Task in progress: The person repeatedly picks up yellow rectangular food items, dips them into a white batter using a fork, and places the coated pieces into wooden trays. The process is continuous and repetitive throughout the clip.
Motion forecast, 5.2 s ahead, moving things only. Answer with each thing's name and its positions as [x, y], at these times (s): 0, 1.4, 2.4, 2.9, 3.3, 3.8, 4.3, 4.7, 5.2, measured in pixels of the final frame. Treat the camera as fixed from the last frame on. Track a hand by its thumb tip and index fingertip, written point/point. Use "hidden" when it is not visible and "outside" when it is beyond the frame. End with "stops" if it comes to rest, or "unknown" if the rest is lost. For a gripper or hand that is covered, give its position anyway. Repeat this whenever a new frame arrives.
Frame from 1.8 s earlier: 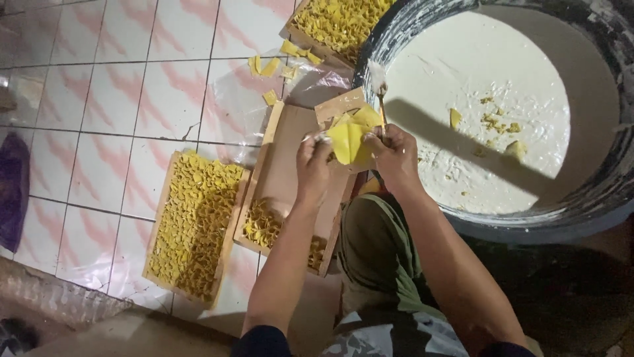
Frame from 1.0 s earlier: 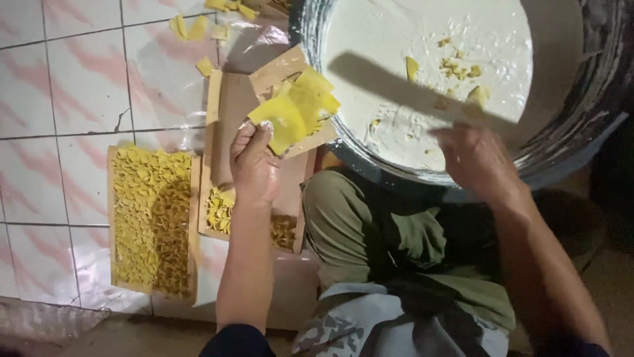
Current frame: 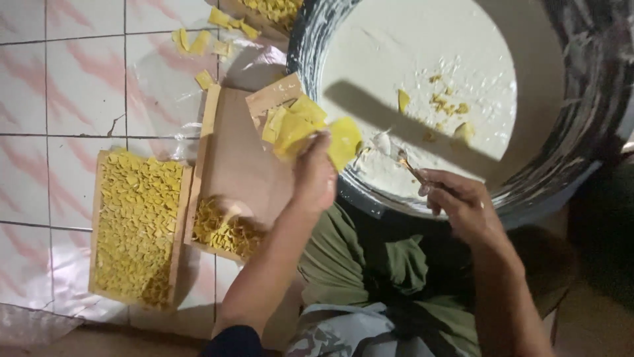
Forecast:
metal fork: [409, 167] [481, 148] hidden hidden hidden [444, 140] [429, 148] [386, 172] [381, 179]
yellow dumpling wrapper: [342, 142] [440, 167] [384, 173] [204, 213] [224, 219] hidden hidden hidden hidden
yellow dumpling wrapper: hidden hidden hidden hidden [333, 105] [317, 109] [284, 127] [292, 144] [284, 148]
left hand: [323, 136]/[327, 137] [429, 174]/[426, 167] [366, 185]/[383, 179] [214, 214]/[214, 211] [230, 222]/[229, 221] [295, 150]/[288, 130] [264, 138]/[263, 133] [291, 146]/[286, 132] [270, 139]/[272, 147]
right hand: [432, 192]/[422, 171] [449, 170]/[454, 164] [420, 171]/[428, 180] unknown

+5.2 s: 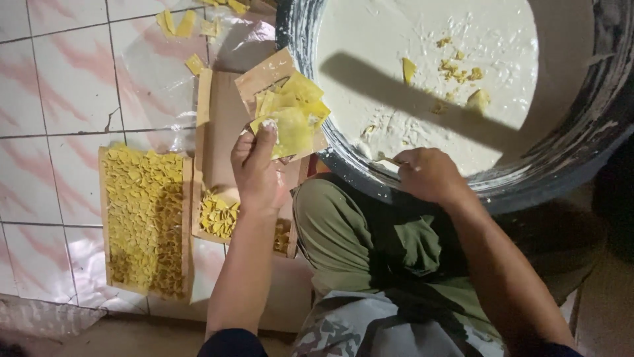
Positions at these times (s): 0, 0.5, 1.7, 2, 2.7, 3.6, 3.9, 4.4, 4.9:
metal fork: [388, 161] [406, 137] [481, 102] [474, 120] [461, 99] hidden hidden hidden [448, 116]
yellow dumpling wrapper: [284, 133] [377, 106] [422, 123] [429, 128] [414, 140] [258, 129] [213, 188] [240, 196] hidden
left hand: [262, 126]/[266, 136] [341, 115]/[351, 116] [409, 161]/[401, 133] [424, 154]/[420, 144] [411, 162]/[424, 140] [219, 178]/[212, 164] [189, 208]/[188, 201] [224, 206]/[222, 199] [228, 169]/[227, 160]
right hand: [403, 169]/[395, 162] [419, 172]/[419, 147] [452, 145]/[460, 133] [445, 148]/[451, 139] [424, 160]/[449, 123] [447, 161]/[449, 160] [472, 148]/[466, 144] [474, 149]/[468, 156] [438, 154]/[448, 155]

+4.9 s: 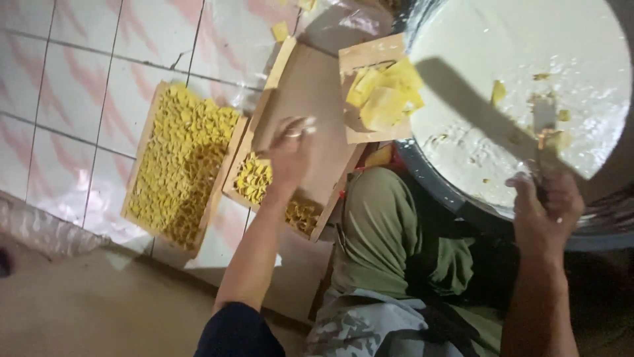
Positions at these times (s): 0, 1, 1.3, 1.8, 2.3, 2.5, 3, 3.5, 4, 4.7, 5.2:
metal fork: [542, 141] [473, 145] [455, 146] [454, 167] [513, 148] [525, 152] [615, 144] [633, 133] [621, 134] [592, 116] [527, 105]
yellow dumpling wrapper: [383, 108] [366, 110] [378, 117] [368, 105] [484, 117] [488, 104] [514, 129] [536, 154] [538, 163] [525, 166] [478, 160]
left hand: [309, 129]/[311, 119] [350, 99]/[360, 102] [376, 111]/[373, 104] [358, 91]/[360, 96] [460, 105]/[465, 110] [473, 98]/[479, 100] [501, 112]/[501, 120] [528, 159]/[515, 141] [525, 164]/[524, 161] [498, 166]/[517, 172] [445, 159]/[477, 162]
right hand: [517, 175]/[529, 179] [514, 182]/[509, 161] [477, 175]/[461, 162] [474, 176]/[465, 168] [507, 182]/[523, 158] [521, 187]/[533, 166] [555, 167]/[571, 147] [557, 166]/[575, 149] [554, 163]/[585, 144] [540, 160]/[581, 140] [492, 154]/[523, 139]

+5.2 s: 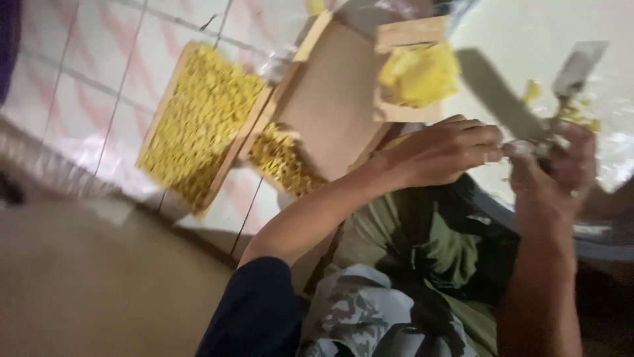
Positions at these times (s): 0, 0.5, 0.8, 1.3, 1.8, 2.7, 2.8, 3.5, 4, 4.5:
metal fork: [565, 99] [558, 110] [555, 116] [550, 124] [545, 129] [541, 125] [545, 129] [495, 165] [523, 156] [542, 153]
yellow dumpling wrapper: [503, 151] [278, 118] [280, 130] hidden hidden hidden hidden hidden hidden hidden
yellow dumpling wrapper: hidden [428, 77] [428, 77] [428, 77] [432, 72] [397, 68] [396, 68] [443, 86] [478, 102] [520, 111]
left hand: [469, 146]/[502, 152] [277, 117]/[279, 113] [280, 129]/[288, 124] [302, 105]/[308, 92] [426, 90]/[419, 82] [393, 65]/[386, 59] [398, 64]/[390, 61] [431, 61]/[431, 71] [463, 82]/[461, 94] [508, 84]/[512, 95]
right hand: [519, 145]/[554, 132] [524, 161]/[516, 174] [527, 164]/[521, 175] [524, 153]/[534, 152] [524, 153]/[533, 143] [528, 159]/[530, 143] [533, 160]/[533, 143] [507, 190]/[498, 180] [540, 192]/[533, 169] [550, 191]/[555, 171]

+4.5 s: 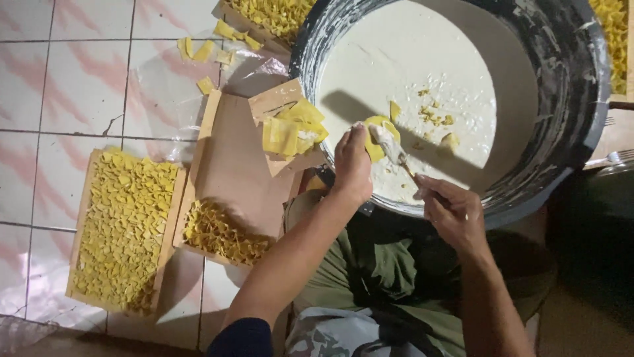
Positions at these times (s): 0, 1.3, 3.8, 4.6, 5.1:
metal fork: [406, 167] [451, 138] hidden hidden [414, 166]
yellow dumpling wrapper: [379, 138] [414, 172] [246, 231] hidden hidden
left hand: [358, 122]/[368, 127] [404, 170]/[403, 167] [246, 236]/[246, 225] [236, 263]/[235, 241] [288, 154]/[284, 139]
right hand: [425, 195]/[421, 178] [421, 169]/[436, 148] unknown

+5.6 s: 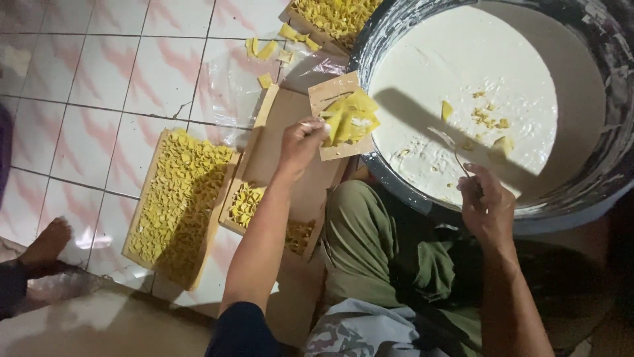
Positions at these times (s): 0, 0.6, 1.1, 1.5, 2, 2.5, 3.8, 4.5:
metal fork: [458, 159] [442, 172] [434, 176] [443, 168] [464, 151] [507, 134] [518, 124] [517, 129]
yellow dumpling wrapper: [342, 121] [364, 114] [369, 115] [370, 118] [430, 119] [448, 143] [460, 155] [466, 162]
left hand: [325, 126]/[327, 125] [352, 104]/[355, 107] [358, 103]/[361, 107] [359, 115]/[363, 117] [413, 114]/[422, 117] [435, 123]/[440, 131] [447, 144]/[449, 143] [460, 163]/[456, 163]
right hand: [465, 182]/[468, 169] [461, 182]/[450, 174] [449, 190]/[440, 187] [471, 186]/[458, 178] [468, 177]/[471, 162] [479, 161]/[488, 146] [478, 159]/[489, 157] [476, 163]/[500, 139]

